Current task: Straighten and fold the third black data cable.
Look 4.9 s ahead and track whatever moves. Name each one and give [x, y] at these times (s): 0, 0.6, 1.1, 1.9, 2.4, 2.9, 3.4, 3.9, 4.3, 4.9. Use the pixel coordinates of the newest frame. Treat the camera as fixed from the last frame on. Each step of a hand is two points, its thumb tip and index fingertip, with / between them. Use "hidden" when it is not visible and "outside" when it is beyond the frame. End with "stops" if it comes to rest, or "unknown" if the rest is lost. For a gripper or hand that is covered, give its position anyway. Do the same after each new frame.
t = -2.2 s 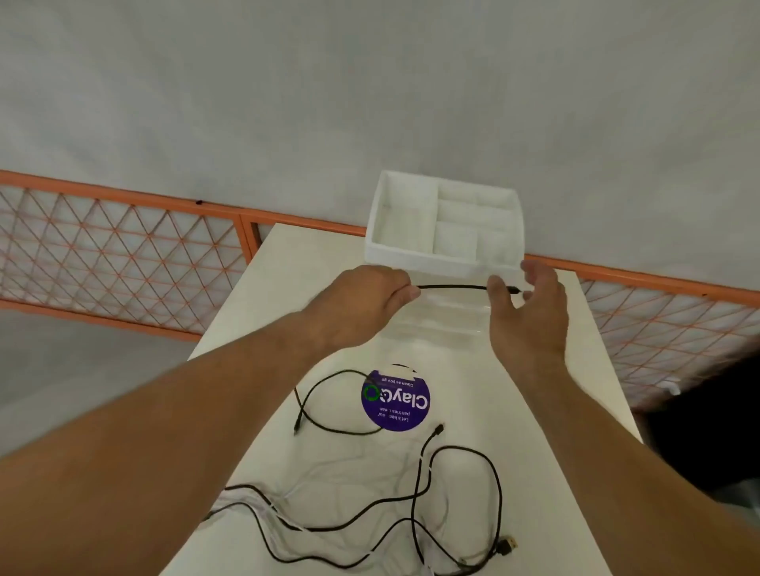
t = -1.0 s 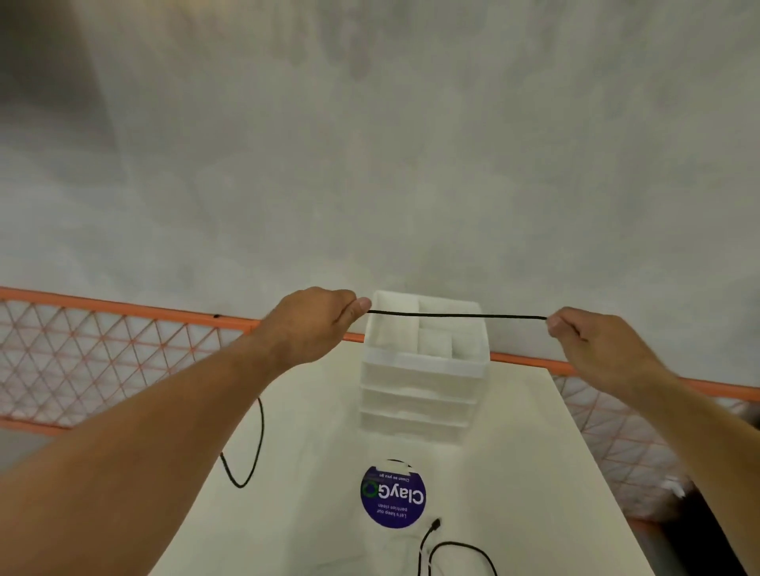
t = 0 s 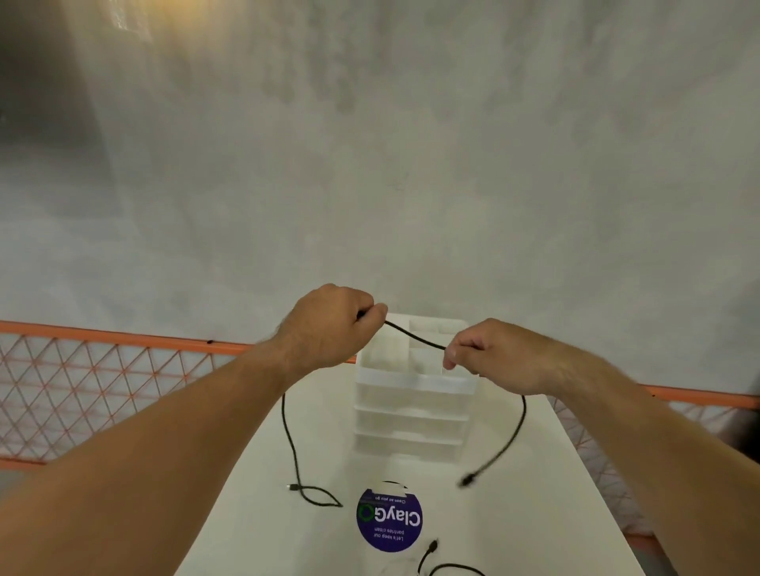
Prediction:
black data cable: [398, 328] [416, 314] [414, 316] [416, 302] [414, 302] [390, 301] [432, 293] [461, 282] [464, 325] [395, 293]
left hand: [379, 301]/[348, 327] [415, 295]/[401, 331] [397, 306]/[366, 332] [352, 287]/[326, 317] [401, 279]/[375, 308] [385, 285]/[359, 314] [350, 281]/[320, 309] [331, 265]/[305, 296] [381, 261]/[354, 292] [386, 278]/[359, 305]
right hand: [450, 348]/[445, 372] [427, 307]/[435, 335] [442, 307]/[464, 333] [531, 308]/[528, 330] [456, 286]/[452, 268] [397, 292]/[406, 316] [489, 283]/[497, 303] [543, 279]/[542, 308] [482, 301]/[469, 305] [404, 285]/[434, 316]

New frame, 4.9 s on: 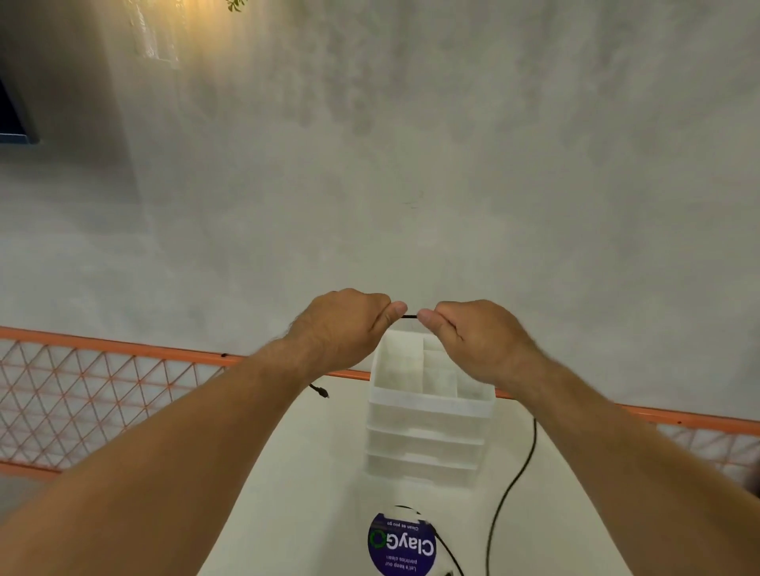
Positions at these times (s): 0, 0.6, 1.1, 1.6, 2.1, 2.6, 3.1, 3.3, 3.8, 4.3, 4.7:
black data cable: [412, 316] [469, 314] [457, 325] [453, 409] [417, 481] outside outside outside outside outside outside
left hand: [403, 301]/[375, 327] [369, 304]/[338, 330] [337, 310]/[302, 328] [284, 397]/[260, 407] [250, 477]/[247, 473] outside outside outside outside outside outside
right hand: [421, 308]/[451, 340] [498, 305]/[529, 333] [487, 319]/[521, 344] [521, 406]/[557, 423] [477, 473]/[514, 497] [435, 563]/outside outside outside outside outside outside

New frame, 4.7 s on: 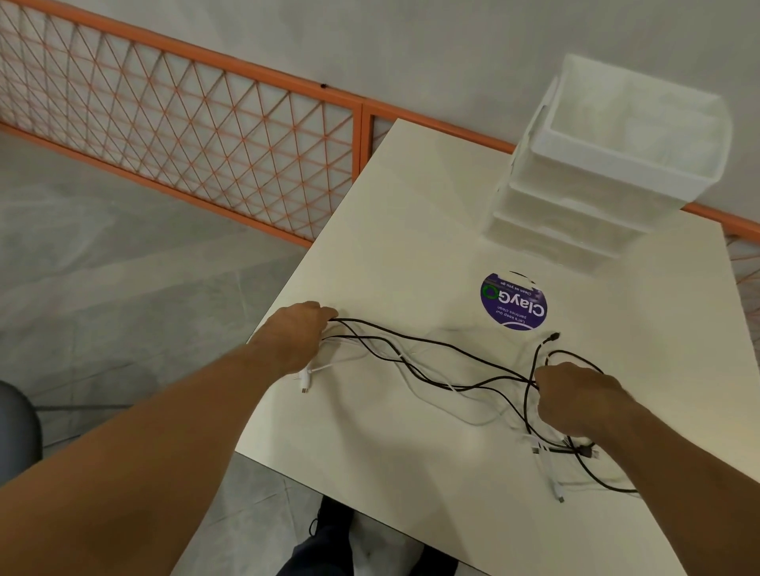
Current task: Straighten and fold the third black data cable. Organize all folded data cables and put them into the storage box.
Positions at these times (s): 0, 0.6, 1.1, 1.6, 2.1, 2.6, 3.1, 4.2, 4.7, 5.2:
black data cable: [449, 346] [447, 347] [451, 347] [448, 346] [454, 343] [455, 341] [478, 314] hidden hidden hidden
bunch of black and white cables: [439, 382] [438, 383] [441, 381] [440, 382] [442, 377] [442, 375] [454, 360] [607, 57] [625, 55] [596, 57]
left hand: [308, 330]/[332, 317] [324, 331]/[312, 341] [314, 347]/[322, 325] [327, 338]/[327, 329] [318, 347]/[324, 324] [320, 336]/[328, 322] [357, 295]/[369, 288] outside outside [555, 50]/[533, 9]
right hand: [554, 392]/[547, 392] [545, 389]/[540, 388] [547, 389]/[541, 386] [539, 387]/[536, 382] [542, 394]/[539, 388] [539, 390]/[536, 384] [526, 388]/[549, 373] [710, 5]/[721, 49] outside outside

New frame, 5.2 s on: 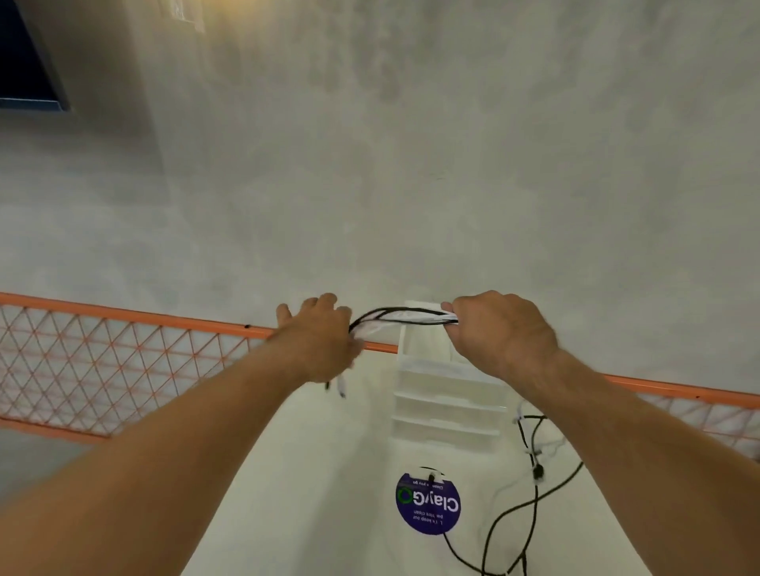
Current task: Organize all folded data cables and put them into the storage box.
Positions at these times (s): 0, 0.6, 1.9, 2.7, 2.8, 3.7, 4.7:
bunch of black and white cables: [410, 315] [429, 330] [424, 305] [458, 317] [456, 313] [464, 300] [414, 303]
left hand: [359, 340]/[347, 315] [419, 324]/[396, 341] [317, 281]/[316, 299] [444, 322]/[427, 336] [439, 316]/[416, 334] [400, 296]/[377, 311] [318, 327]/[312, 332]
right hand: [447, 305]/[455, 321] [449, 314]/[456, 320] [488, 345]/[511, 336] [476, 309]/[469, 307] [484, 301]/[477, 297] [548, 303]/[541, 305] [512, 294]/[497, 292]

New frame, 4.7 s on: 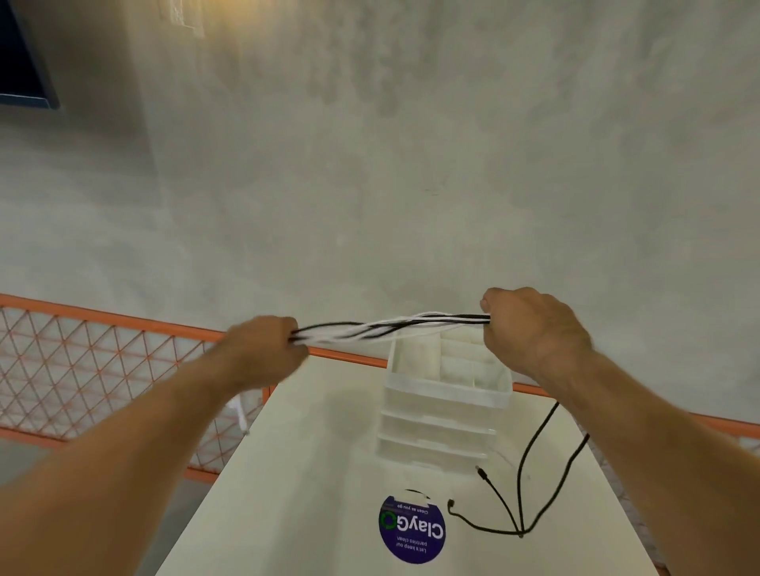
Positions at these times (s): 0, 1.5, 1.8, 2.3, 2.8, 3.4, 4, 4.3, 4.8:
bunch of black and white cables: [404, 324] [422, 304] [441, 326] [464, 339] [426, 308] [392, 301] [409, 327] [438, 331] [432, 329]
left hand: [304, 345]/[297, 350] [349, 285]/[341, 297] [318, 305]/[313, 318] [409, 294]/[409, 305] [402, 284]/[384, 292] [282, 267]/[269, 280] [379, 377]/[369, 336] [436, 352]/[435, 356] [393, 331]/[380, 350]
right hand: [504, 319]/[489, 316] [504, 307]/[490, 299] [572, 336]/[561, 331] [455, 424]/[470, 344] [428, 303]/[450, 325] [475, 304]/[496, 327] [436, 307]/[439, 319] [451, 321]/[448, 320] [460, 331]/[466, 351]

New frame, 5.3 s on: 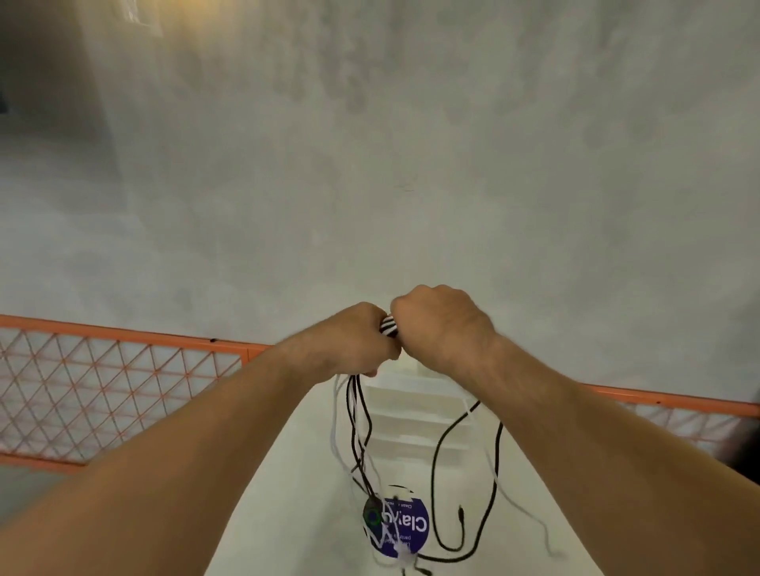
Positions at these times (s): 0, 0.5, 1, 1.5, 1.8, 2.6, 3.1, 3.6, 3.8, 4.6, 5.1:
bunch of black and white cables: [388, 325] [405, 302] [382, 303] [376, 296] [387, 308] [394, 302] [358, 301] [327, 290] [328, 294] [390, 305] [380, 303]
left hand: [393, 345]/[392, 351] [406, 285]/[385, 311] [366, 285]/[349, 313] [364, 281]/[348, 304] [367, 290]/[360, 311] [380, 280]/[370, 300] [345, 278]/[325, 301] [302, 280]/[297, 302] [306, 284]/[300, 305] [361, 296]/[364, 308] [357, 284]/[358, 299]
right hand: [412, 320]/[404, 320] [418, 299]/[420, 302] [409, 326]/[405, 324] [378, 309]/[378, 312] [391, 330]/[401, 335] [399, 316]/[410, 319] [420, 317]/[423, 341] [426, 323]/[473, 345] [429, 313]/[463, 342] [382, 320]/[387, 314] [425, 307]/[421, 313]

